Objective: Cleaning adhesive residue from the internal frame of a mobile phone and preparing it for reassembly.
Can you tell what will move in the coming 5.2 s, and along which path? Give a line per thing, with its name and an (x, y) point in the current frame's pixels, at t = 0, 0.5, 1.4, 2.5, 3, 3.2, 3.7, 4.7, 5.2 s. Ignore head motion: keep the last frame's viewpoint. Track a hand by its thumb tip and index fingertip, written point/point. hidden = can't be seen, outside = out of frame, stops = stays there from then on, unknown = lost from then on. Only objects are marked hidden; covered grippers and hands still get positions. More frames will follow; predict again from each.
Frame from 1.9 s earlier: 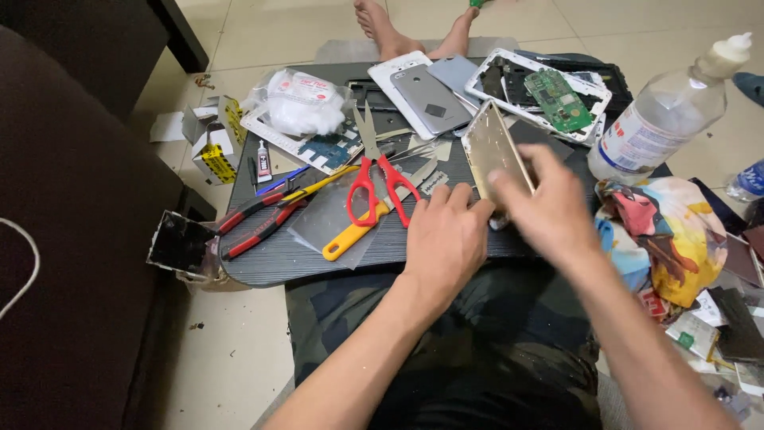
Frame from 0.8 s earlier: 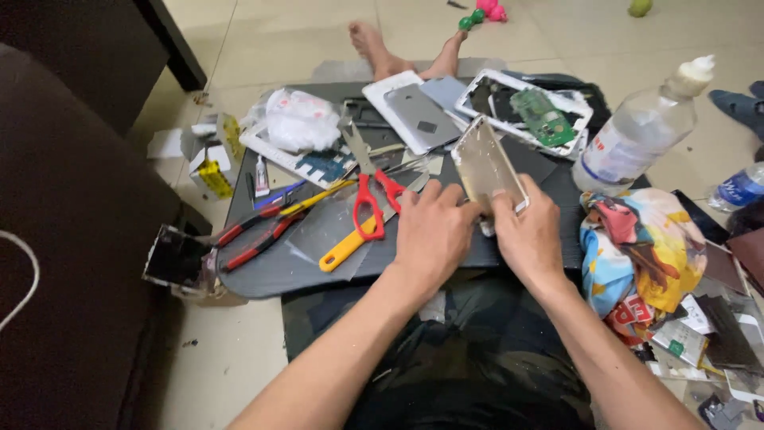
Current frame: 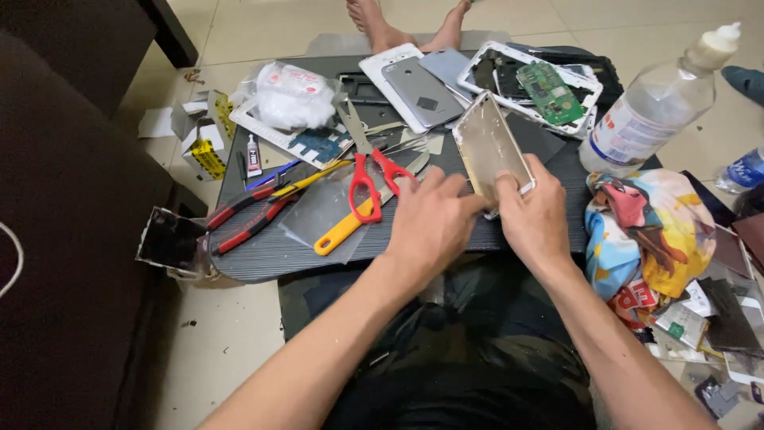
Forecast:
left hand: (472, 209)/(476, 211) (479, 215)/(482, 218) (476, 210)/(475, 210) (475, 210)/(481, 213) (474, 216)/(481, 218) (471, 198)/(479, 203) (469, 206)/(480, 209) (464, 169)/(474, 173) (463, 171)/(471, 178)

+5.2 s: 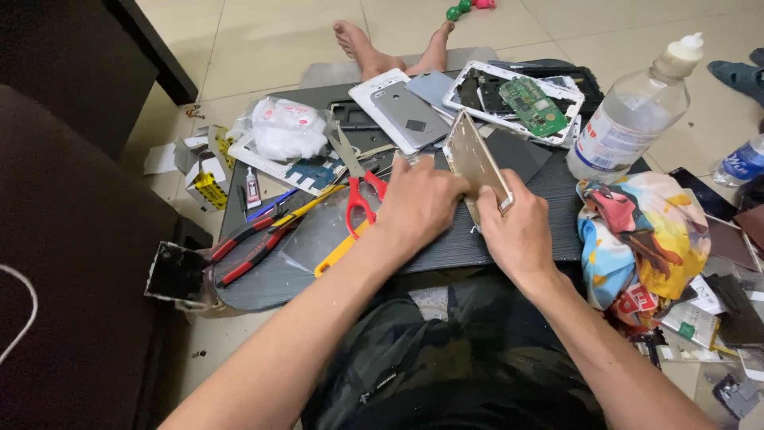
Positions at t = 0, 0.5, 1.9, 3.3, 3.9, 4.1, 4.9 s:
left hand: (452, 189)/(461, 194) (425, 175)/(432, 175) (452, 226)/(448, 225) (441, 190)/(438, 198) stops

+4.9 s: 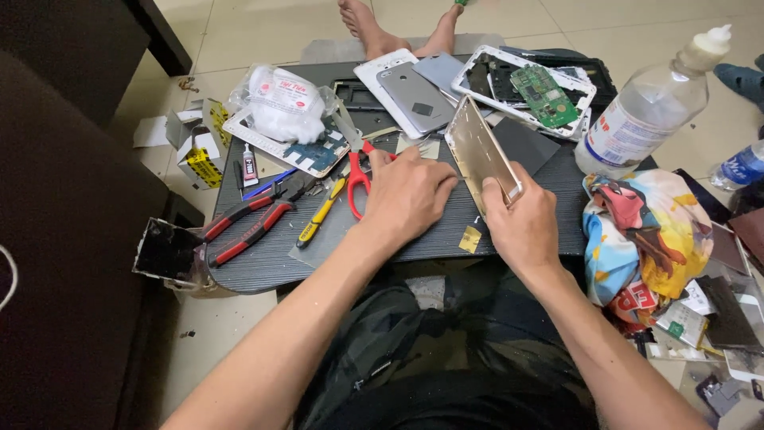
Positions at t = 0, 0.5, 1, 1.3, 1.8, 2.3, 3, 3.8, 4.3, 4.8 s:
gold phone back housing: (481, 152) (483, 154) (482, 152) (483, 152) (485, 155) (491, 167) (492, 166) (489, 159) (524, 128) (523, 131)
small yellow sandpaper piece: (470, 239) (470, 239) (470, 239) (470, 239) hidden hidden hidden hidden (445, 178) hidden
left hand: (449, 179)/(444, 188) (453, 178)/(444, 191) (452, 181)/(445, 188) (441, 166)/(438, 169) (487, 274)/(473, 244) (465, 184)/(469, 189) (463, 190)/(478, 199) (465, 182)/(473, 190) (446, 186)/(455, 181) (463, 196)/(479, 200)
right hand: (492, 184)/(488, 174) (493, 184)/(487, 178) (492, 185)/(488, 180) (493, 185)/(488, 179) (498, 186)/(493, 184) (503, 199)/(500, 196) (503, 196)/(497, 195) (490, 184)/(492, 183) (500, 152)/(504, 161) (495, 167)/(498, 189)

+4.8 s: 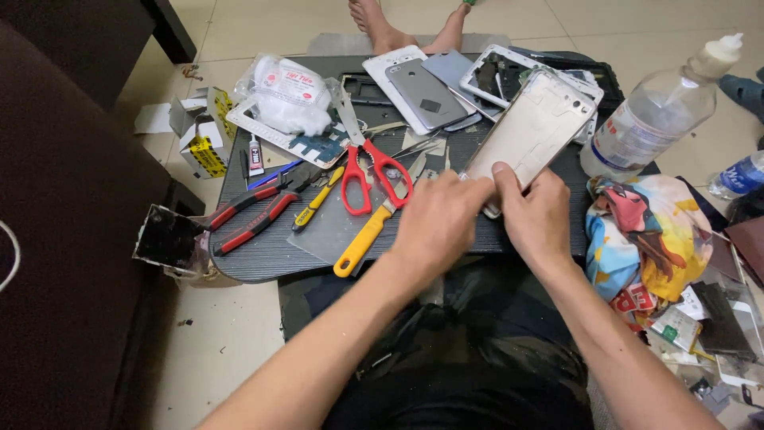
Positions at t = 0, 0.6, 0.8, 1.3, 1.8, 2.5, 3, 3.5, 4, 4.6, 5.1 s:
gold phone back housing: (532, 135) (529, 138) (531, 139) (528, 139) (527, 138) (533, 139) (537, 139) (546, 145) (542, 145) (503, 181) (492, 247)
left hand: (469, 196)/(486, 201) (456, 186)/(465, 189) (460, 194)/(472, 193) (467, 195)/(473, 202) (460, 194)/(467, 194) (461, 178)/(461, 168) (468, 185)/(470, 178) (455, 186)/(455, 176) (466, 188)/(459, 180) (437, 166)/(432, 150) (452, 183)/(454, 166)
right hand: (502, 170)/(504, 191) (503, 168)/(503, 194) (504, 171)/(504, 196) (501, 170)/(500, 193) (501, 169)/(500, 194) (506, 168)/(501, 189) (510, 167)/(504, 193) (516, 164)/(511, 181) (513, 162)/(510, 177) (552, 141)/(578, 117) (485, 199)/(483, 198)

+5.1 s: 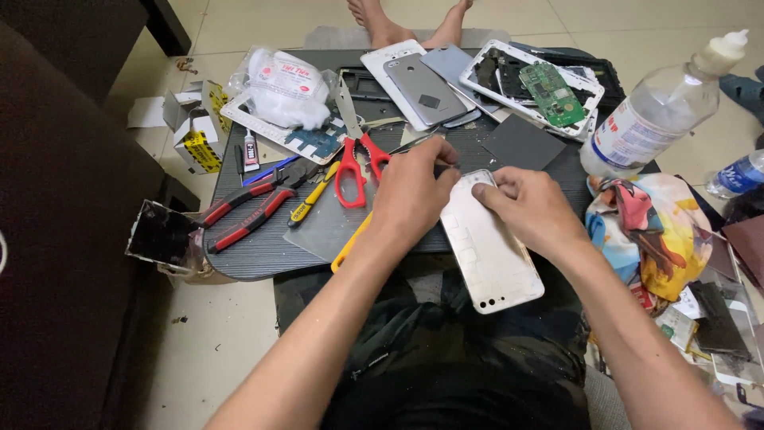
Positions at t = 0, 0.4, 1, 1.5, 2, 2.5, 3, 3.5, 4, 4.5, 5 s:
gold phone back housing: (491, 241) (496, 242) (502, 252) (497, 249) (501, 235) (494, 227) (511, 219) stops
thin metal scraper blade: (446, 161) (446, 161) (446, 161) (446, 161) (446, 161) (446, 161) (456, 157) (449, 176) (442, 196) stops
left hand: (452, 177)/(453, 160) (453, 185)/(459, 172) (459, 190)/(465, 175) (456, 191)/(460, 181) (453, 197)/(454, 190) (420, 179)/(427, 172) (445, 169)/(433, 159) (446, 206)/(433, 206) (448, 199)/(431, 201) (448, 196)/(429, 201) (451, 191)/(430, 198)
right hand: (484, 193)/(483, 192) (487, 192)/(488, 190) (500, 187)/(488, 196) (491, 202)/(478, 187) (484, 187)/(476, 165) (463, 220)/(480, 184) (470, 210)/(466, 183) stops

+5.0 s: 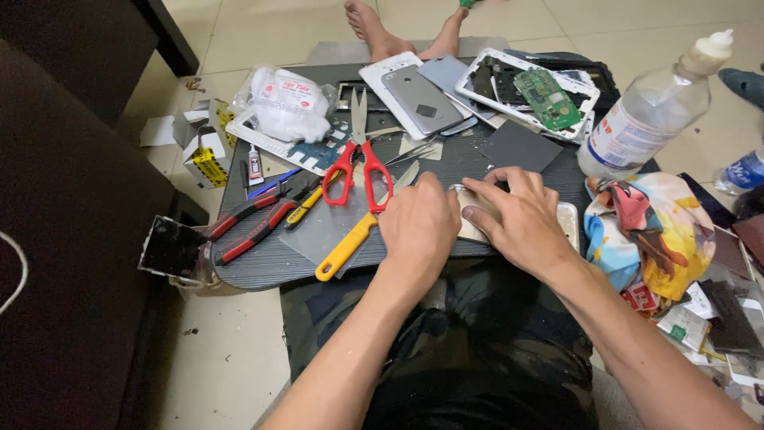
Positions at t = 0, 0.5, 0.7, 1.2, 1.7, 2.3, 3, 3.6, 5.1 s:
gold phone back housing: (513, 219) (513, 219) (508, 218) (481, 208) (487, 213) (488, 211) stops
thin metal scraper blade: (436, 204) (434, 205) (410, 188) (379, 172) (400, 179) (418, 186) (416, 184) (408, 196) (408, 197)
left hand: (451, 197)/(431, 204) (444, 203)/(429, 206) (420, 189)/(415, 194) (387, 181)/(391, 173) (422, 180)/(426, 168) (427, 195)/(427, 192) (422, 197)/(422, 195) (421, 202)/(414, 196) (415, 201)/(410, 198)
right hand: (469, 211)/(465, 184) (471, 212)/(465, 185) (464, 211)/(471, 182) (442, 203)/(448, 178) (455, 197)/(457, 181) (440, 202)/(449, 186) (440, 202)/(445, 184) (456, 197)/(450, 191) (447, 201)/(443, 191)

